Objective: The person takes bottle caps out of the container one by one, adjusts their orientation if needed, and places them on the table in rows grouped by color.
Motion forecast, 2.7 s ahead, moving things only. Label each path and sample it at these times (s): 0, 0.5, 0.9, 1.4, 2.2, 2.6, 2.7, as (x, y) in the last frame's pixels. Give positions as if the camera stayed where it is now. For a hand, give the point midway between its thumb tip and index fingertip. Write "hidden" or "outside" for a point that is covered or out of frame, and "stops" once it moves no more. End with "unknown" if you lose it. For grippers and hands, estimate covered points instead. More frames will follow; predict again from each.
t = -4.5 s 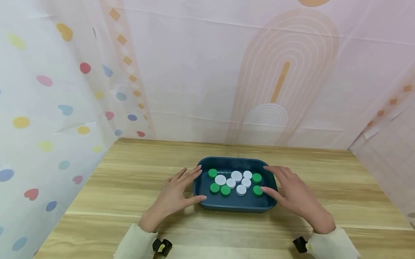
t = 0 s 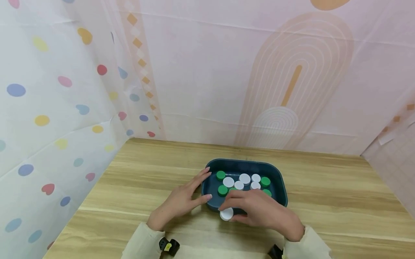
white bottle cap: (226, 214) (220, 233) (218, 238) (218, 236) stops
right hand: (215, 215) (208, 234) (205, 239) (205, 238) (202, 237) (205, 237) (206, 236)

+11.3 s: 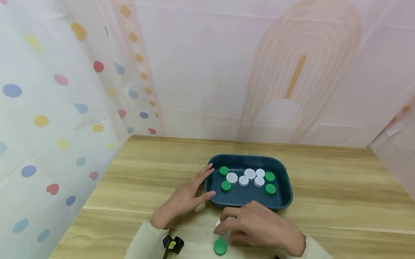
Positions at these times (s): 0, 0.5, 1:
right hand: (212, 235) (215, 225) (221, 213)

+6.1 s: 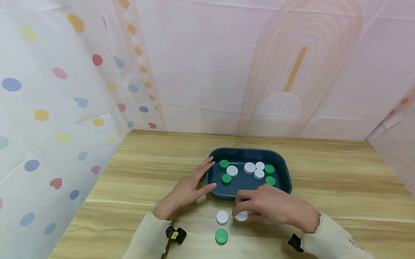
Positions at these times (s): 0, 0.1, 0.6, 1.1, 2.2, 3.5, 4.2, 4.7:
white bottle cap: (241, 215) (241, 216) (239, 222) (237, 224) (234, 222) (233, 219) stops
right hand: (229, 217) (229, 218) (227, 222) (228, 224) (227, 224) (226, 220) (233, 211) (243, 193)

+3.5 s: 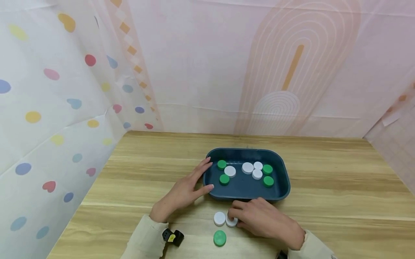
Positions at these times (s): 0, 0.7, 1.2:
right hand: (224, 223) (231, 214) (241, 194)

